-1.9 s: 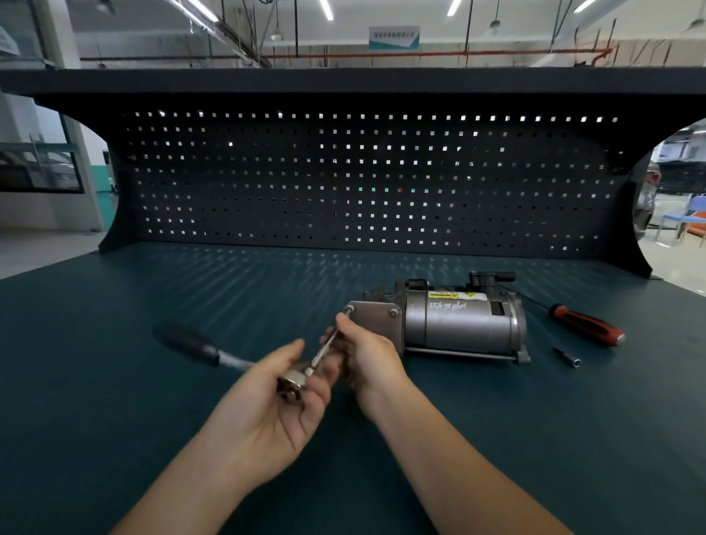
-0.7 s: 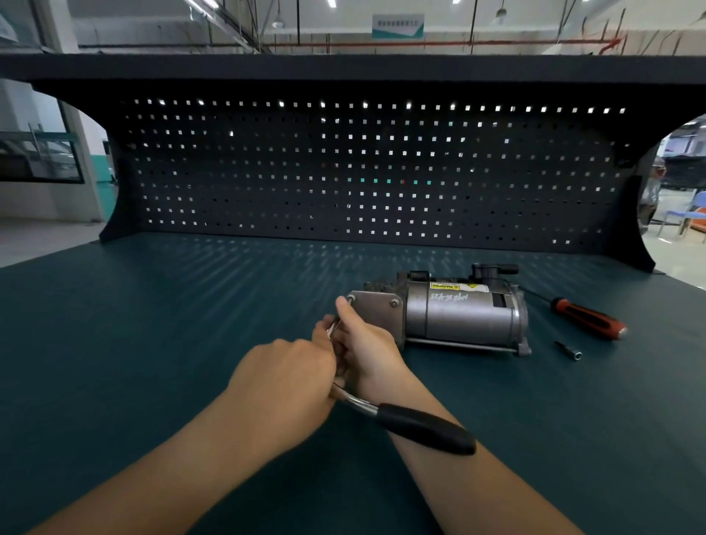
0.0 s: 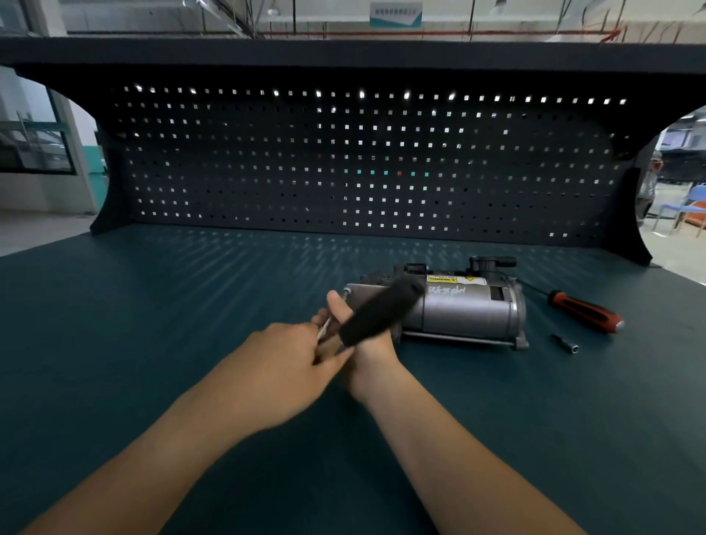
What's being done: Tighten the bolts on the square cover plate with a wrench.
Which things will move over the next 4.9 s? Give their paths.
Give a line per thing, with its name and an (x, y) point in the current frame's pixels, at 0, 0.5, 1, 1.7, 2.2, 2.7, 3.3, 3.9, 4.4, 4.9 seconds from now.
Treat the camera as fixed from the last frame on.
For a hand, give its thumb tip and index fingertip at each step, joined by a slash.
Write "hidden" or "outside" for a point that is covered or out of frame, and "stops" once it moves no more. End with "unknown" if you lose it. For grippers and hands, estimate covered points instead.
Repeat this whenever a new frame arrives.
ratchet wrench with black handle and extension: (344, 336) (236, 303) (295, 291) (273, 276) (293, 278) (229, 284) (268, 244) (244, 262) (231, 271) (257, 260)
left hand: (351, 328)/(317, 360) (220, 239)/(239, 256) (294, 209)/(314, 263) (271, 214)/(283, 265) (296, 272)/(298, 257) (205, 244)/(229, 248) (261, 234)/(288, 220) (226, 225)/(258, 211) (211, 229)/(239, 228) (241, 223)/(271, 211)
right hand: (321, 301)/(320, 318) (328, 294)/(314, 308) (325, 292)/(322, 308) (322, 279)/(321, 291) (321, 276)/(322, 294) (327, 278)/(316, 289) (320, 285)/(309, 293) (321, 282)/(315, 290) (321, 276)/(314, 288) (325, 274)/(320, 288)

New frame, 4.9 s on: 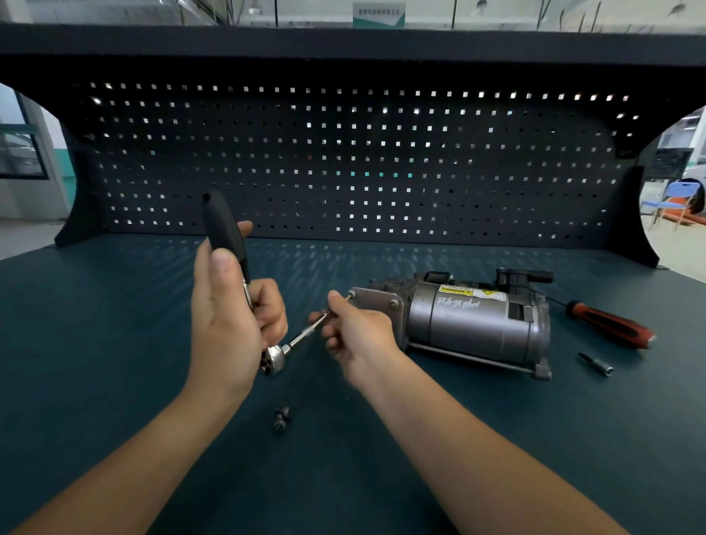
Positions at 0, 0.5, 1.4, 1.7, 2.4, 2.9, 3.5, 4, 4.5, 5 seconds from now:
ratchet wrench with black handle and extension: (245, 287) (216, 289) (222, 295) (218, 304) (261, 280) (244, 307) (249, 322) (313, 251) (256, 303) (314, 286)
left hand: (224, 244)/(262, 229) (235, 251)/(232, 285) (239, 258)/(228, 303) (227, 260)/(224, 299) (293, 248)/(278, 285) (264, 268)/(254, 304) (266, 281)/(260, 312) (349, 215)/(327, 261) (224, 244)/(254, 283) (332, 284)/(358, 241)
right hand: (325, 295)/(321, 313) (325, 297)/(312, 315) (324, 304)/(317, 310) (325, 302)/(321, 309) (335, 298)/(324, 305) (366, 304)/(353, 310) (366, 305)/(356, 318) (373, 295)/(355, 302) (360, 291)/(351, 308) (371, 298)/(356, 308)

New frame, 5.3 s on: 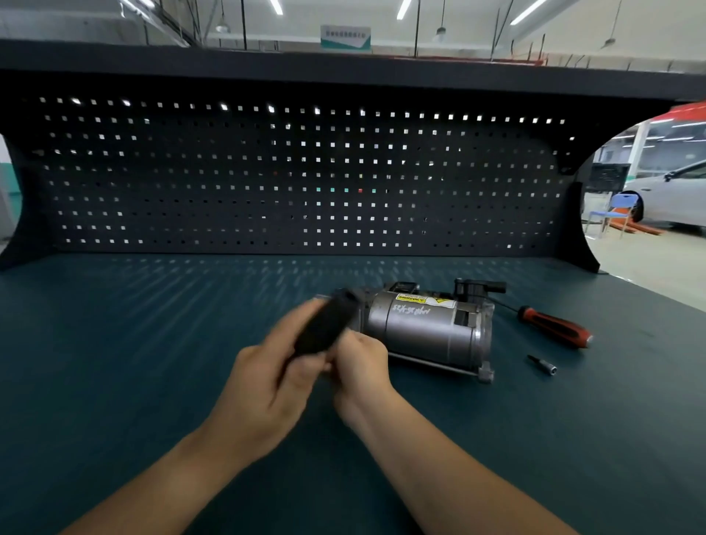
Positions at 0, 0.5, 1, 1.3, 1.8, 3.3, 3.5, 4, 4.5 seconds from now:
ratchet wrench with black handle and extension: (309, 342) (228, 308) (223, 329) (255, 306) (218, 340) (216, 344) (260, 313) (213, 338) (281, 329)
left hand: (321, 355)/(353, 309) (193, 266)/(233, 256) (193, 290)/(231, 284) (274, 297)/(265, 247) (237, 302)/(234, 282) (260, 329)/(242, 295) (285, 327)/(288, 272) (260, 328)/(237, 287) (298, 330)/(320, 289)

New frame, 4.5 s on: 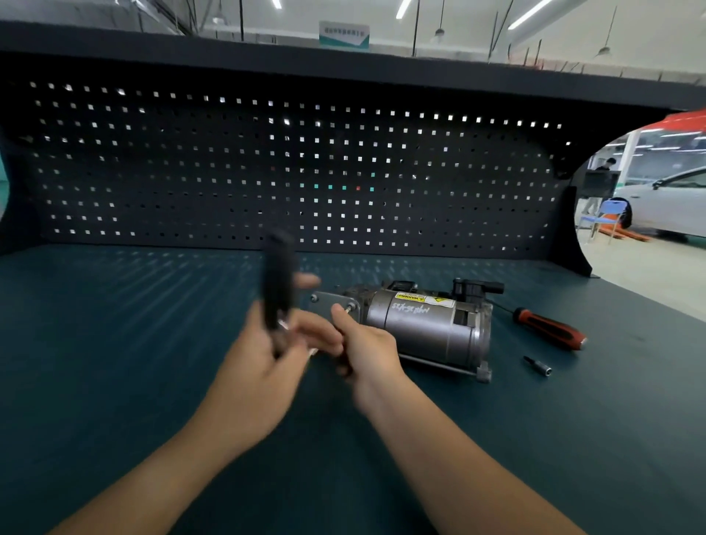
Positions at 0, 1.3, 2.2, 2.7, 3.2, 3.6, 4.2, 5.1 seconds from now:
ratchet wrench with black handle and extension: (280, 325) (342, 390) (220, 329) (341, 390) (217, 322) (296, 337) (258, 309) (333, 407)
left hand: (298, 327)/(322, 285) (324, 378)/(387, 340) (260, 308)/(243, 275) (334, 378)/(390, 362) (280, 315)/(242, 279) (315, 349)/(311, 255) (290, 356)/(308, 317) (300, 361)/(321, 328)
right hand: (332, 311)/(332, 338) (322, 314)/(320, 337) (330, 307)/(319, 322) (324, 311)/(317, 326) (326, 307)/(314, 322) (327, 312)/(315, 327) (329, 311)/(318, 320) (327, 305)/(319, 329)

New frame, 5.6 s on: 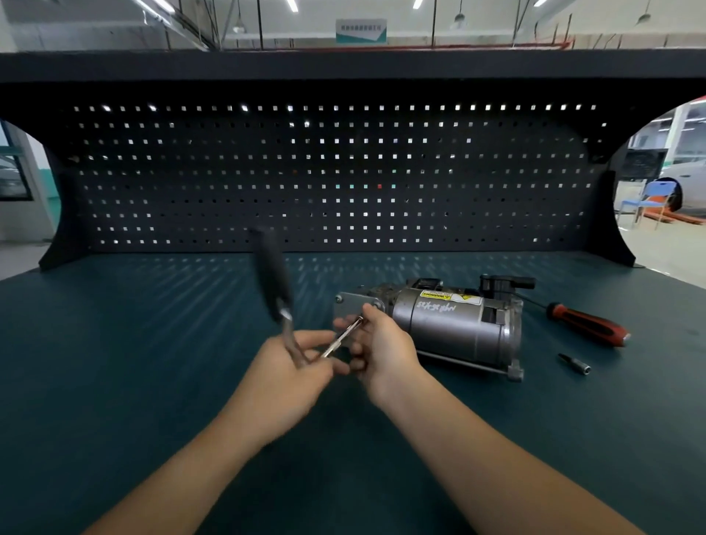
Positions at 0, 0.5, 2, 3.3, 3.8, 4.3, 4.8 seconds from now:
ratchet wrench with black handle and extension: (286, 320) (250, 359) (144, 286) (241, 334) (244, 324) (253, 317) (256, 319)
small silver bolt: (271, 427) (271, 427) (271, 427) (376, 352) stops
left hand: (320, 360)/(356, 347) (309, 339)/(327, 336) (241, 315)/(258, 286) (284, 375)/(305, 357) (276, 382)/(304, 369) (282, 387)/(315, 381) (288, 390)/(319, 382)
right hand: (358, 309)/(344, 319) (357, 306)/(341, 317) (320, 333)/(310, 352) (376, 350)/(377, 345) stops

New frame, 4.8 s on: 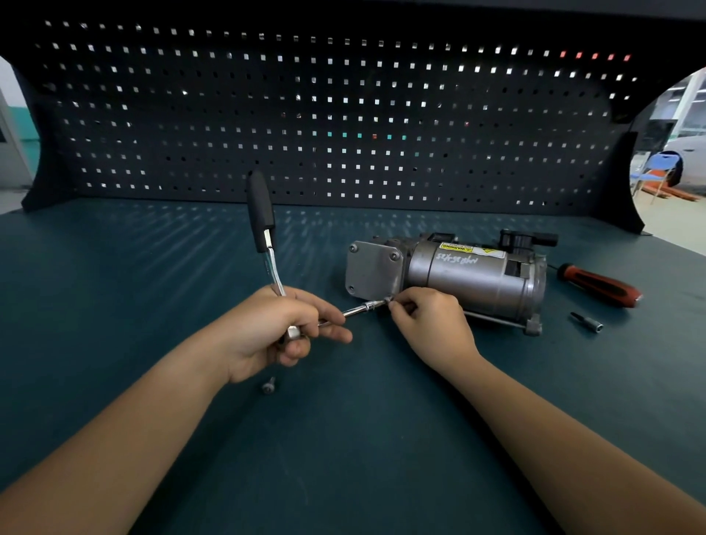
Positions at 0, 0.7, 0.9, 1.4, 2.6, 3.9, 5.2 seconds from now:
ratchet wrench with black handle and extension: (271, 263) (334, 309) (367, 358) (316, 289) (272, 292) (265, 295) (281, 287)
left hand: (305, 335)/(338, 328) (340, 334)/(363, 330) (343, 345)/(374, 339) (346, 331)/(373, 315) (350, 318)/(367, 314) (342, 295)/(366, 316) (347, 277)/(366, 294)
right hand: (393, 297)/(390, 298) (385, 297)/(392, 323) (363, 296)/(366, 321) (368, 299)/(367, 313) (359, 298)/(367, 313) (364, 295)/(368, 312) (365, 300)/(365, 326)

